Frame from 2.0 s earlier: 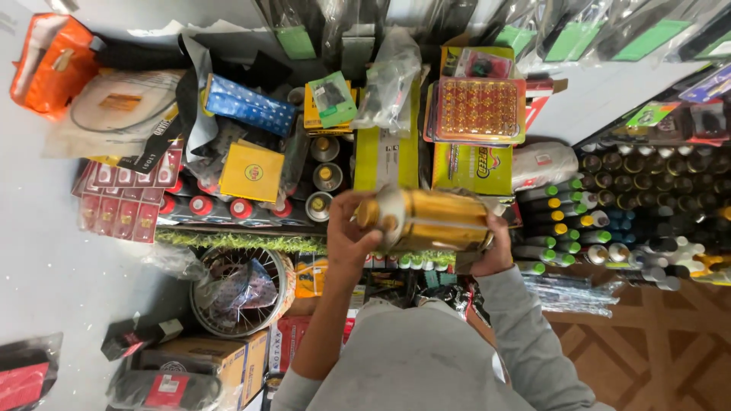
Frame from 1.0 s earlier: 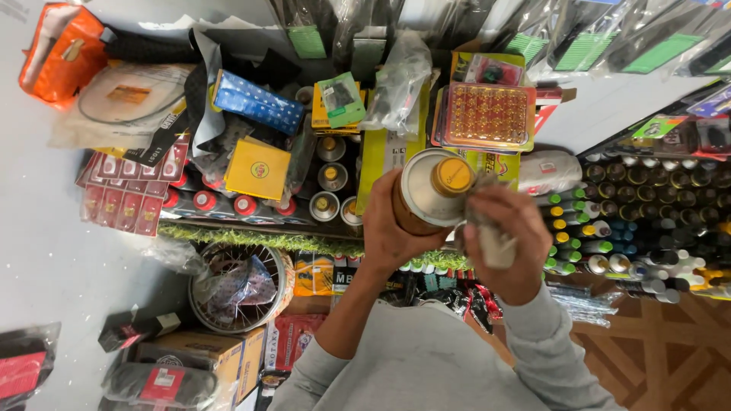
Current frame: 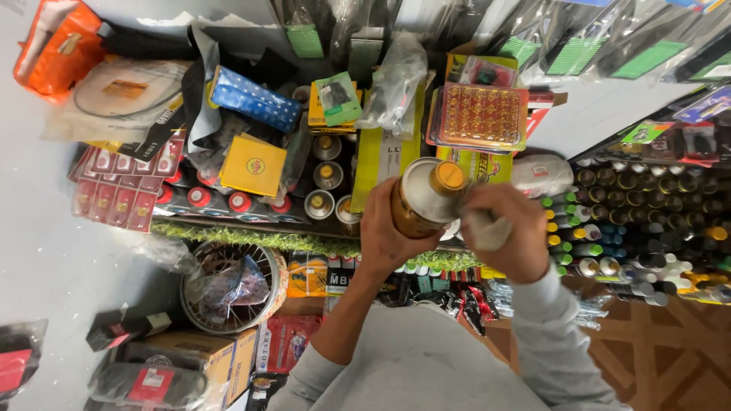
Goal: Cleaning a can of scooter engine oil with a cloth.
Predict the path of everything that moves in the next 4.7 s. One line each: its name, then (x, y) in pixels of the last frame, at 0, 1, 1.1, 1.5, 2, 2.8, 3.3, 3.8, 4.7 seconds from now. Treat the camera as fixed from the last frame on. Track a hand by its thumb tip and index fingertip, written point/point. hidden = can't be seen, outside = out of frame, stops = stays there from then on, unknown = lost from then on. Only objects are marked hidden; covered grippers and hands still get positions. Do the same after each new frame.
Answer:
gold engine oil can: (427, 199) (427, 201) (431, 198) (429, 200) (431, 204) (432, 225) (444, 229) (442, 229) (405, 199)
dirty beige cloth: (484, 224) (464, 231) (432, 228) (505, 224) (478, 231) (439, 203) (450, 191) (462, 169) (444, 225)
left hand: (443, 229)/(401, 178) (443, 233)/(404, 182) (440, 234)/(408, 185) (447, 236)/(406, 179) (442, 243)/(406, 184) (438, 259)/(416, 196) (445, 262)/(423, 199) (447, 268)/(424, 200) (423, 240)/(382, 184)
right hand: (466, 209)/(467, 211) (448, 227)/(444, 214) (421, 239)/(427, 209) (486, 231)/(493, 192) (476, 225)/(457, 209) (455, 216)/(441, 209) (467, 205)/(449, 187) (450, 193)/(449, 180) (435, 248)/(431, 214)

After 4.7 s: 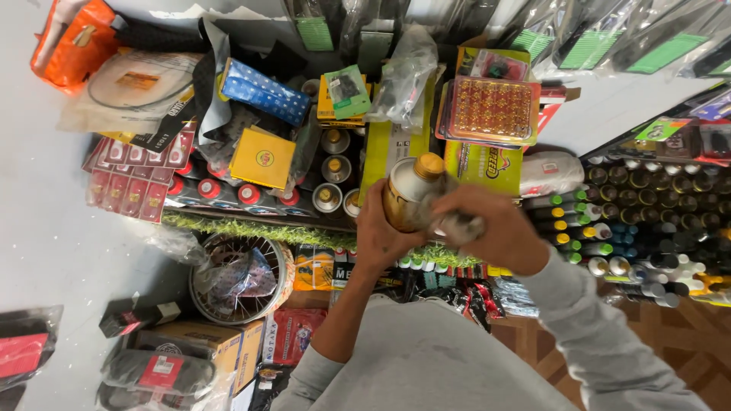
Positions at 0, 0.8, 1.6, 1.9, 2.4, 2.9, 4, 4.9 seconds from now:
gold engine oil can: (412, 194) (427, 258) (428, 272) (435, 299) (437, 238) (435, 210) (420, 194) (431, 233)
dirty beige cloth: (452, 221) (460, 199) (455, 201) (448, 233) (473, 193) (502, 167) (456, 215) (482, 199)
left hand: (430, 236)/(390, 179) (420, 277)/(439, 224) (402, 280)/(442, 235) (410, 287)/(450, 241) (452, 264)/(436, 198) (450, 248)/(415, 188) (437, 225)/(414, 172) (410, 226)/(429, 218)
right hand: (442, 244)/(439, 209) (440, 220)/(426, 197) (455, 235)/(456, 218) (484, 264)/(399, 237) (445, 216)/(428, 167) (483, 162)/(482, 150) (416, 221)/(439, 185) (472, 190)/(464, 173)

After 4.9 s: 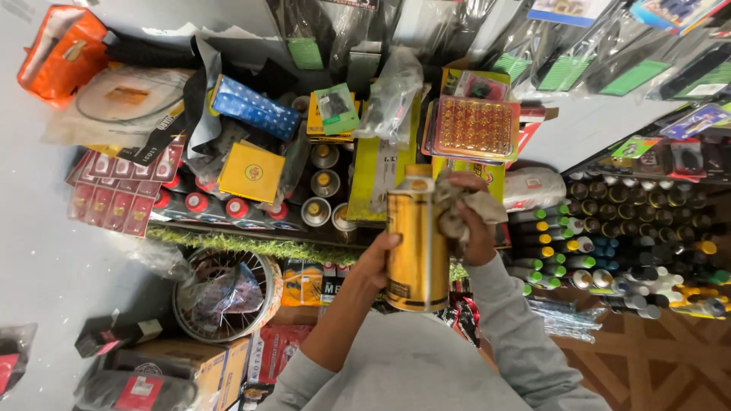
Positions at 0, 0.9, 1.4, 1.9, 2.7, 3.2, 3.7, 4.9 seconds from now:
gold engine oil can: (418, 242) (424, 235) (420, 233) (411, 228) (425, 228) (426, 234) (426, 229) (407, 238)
dirty beige cloth: (466, 208) (475, 197) (459, 209) (439, 215) (478, 199) (480, 201) (456, 198) (464, 187)
left hand: (398, 236)/(416, 228) (408, 228)/(422, 217) (438, 244)/(402, 198) (425, 232)/(390, 192) (421, 212)/(402, 199) (425, 245)/(410, 207) (449, 245)/(416, 199) (381, 213)/(411, 210)
right hand: (457, 199)/(448, 182) (454, 205)/(454, 184) (446, 192)/(453, 180) (425, 204)/(440, 179) (466, 187)/(469, 184) (464, 192)/(463, 183) (430, 182)/(444, 182) (441, 181)/(441, 188)

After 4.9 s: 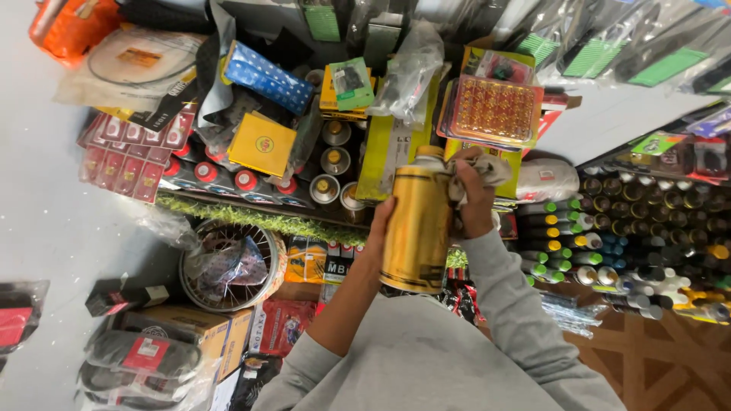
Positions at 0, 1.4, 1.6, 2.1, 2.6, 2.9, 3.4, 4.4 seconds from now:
gold engine oil can: (418, 223) (400, 181) (408, 207) (405, 222) (412, 224) (402, 221) (406, 222) (415, 220)
dirty beige cloth: (482, 174) (422, 208) (453, 198) (451, 216) (453, 230) (453, 227) (443, 234) (448, 246)
left hand: (394, 196)/(424, 195) (405, 193)/(386, 171) (397, 203)/(393, 181) (387, 223)/(392, 197) (435, 252)/(386, 189) (420, 239)/(376, 187) (420, 240)/(384, 189) (431, 252)/(390, 189)
right hand: (459, 165)/(458, 173) (402, 207)/(430, 164) (440, 190)/(438, 184) (441, 195)/(423, 204) (440, 207)/(431, 217) (435, 217)/(458, 190) (444, 222)/(440, 249) (444, 201)/(432, 202)

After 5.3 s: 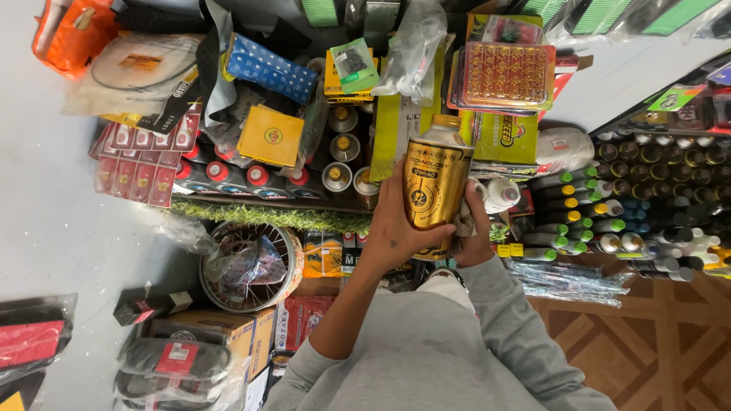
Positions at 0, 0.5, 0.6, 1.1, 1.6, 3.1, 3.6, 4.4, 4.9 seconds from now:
gold engine oil can: (435, 188) (436, 187) (435, 188) (433, 188) (424, 192) (408, 200) (408, 196) (412, 203) (417, 212)
dirty beige cloth: (467, 215) (468, 213) (467, 213) (464, 213) (469, 199) (450, 210) (445, 215) (431, 211) (454, 206)
left hand: (458, 229)/(404, 154) (457, 227)/(402, 155) (457, 229)/(402, 158) (458, 226)/(400, 150) (445, 211)/(389, 156) (380, 199)/(400, 197) (401, 194)/(384, 170) (403, 200)/(397, 171) (411, 210)/(391, 180)
right hand: (465, 181)/(448, 170) (449, 198)/(450, 167) (464, 187)/(448, 170) (470, 178)/(446, 175) (458, 188)/(468, 161) (432, 211)/(443, 179) (423, 219)/(458, 165) (412, 240)/(441, 181) (435, 208)/(454, 163)

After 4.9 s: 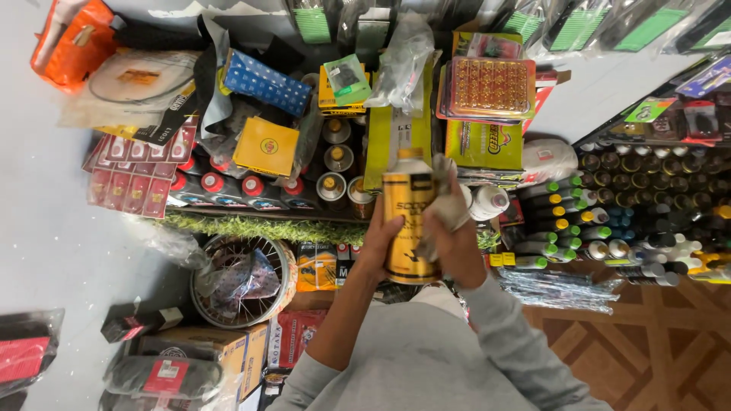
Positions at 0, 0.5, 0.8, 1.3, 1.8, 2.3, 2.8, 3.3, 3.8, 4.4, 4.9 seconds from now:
gold engine oil can: (410, 218) (403, 234) (425, 275) (419, 289) (420, 285) (401, 255) (380, 223) (389, 218) (392, 212) stops
dirty beige cloth: (445, 210) (437, 284) (420, 232) (436, 255) (436, 256) (447, 273) (462, 286) (461, 280) (460, 275) stops
left hand: (405, 216)/(385, 188) (422, 264)/(380, 214) (434, 304)/(407, 242) (403, 287)/(382, 268) (408, 302)/(385, 290) (398, 256)/(378, 256) (384, 221)/(375, 228) (397, 218)/(382, 218) (401, 213)/(383, 204) (406, 212)/(382, 205) (388, 204)/(378, 201)
right hand: (427, 212)/(444, 170) (439, 243)/(426, 245) (455, 253)/(433, 253) (451, 261)/(438, 266) (450, 260)/(436, 265) (459, 251)/(444, 260) (481, 266)/(463, 271) (480, 257)/(460, 262) (478, 253)/(458, 257) stops

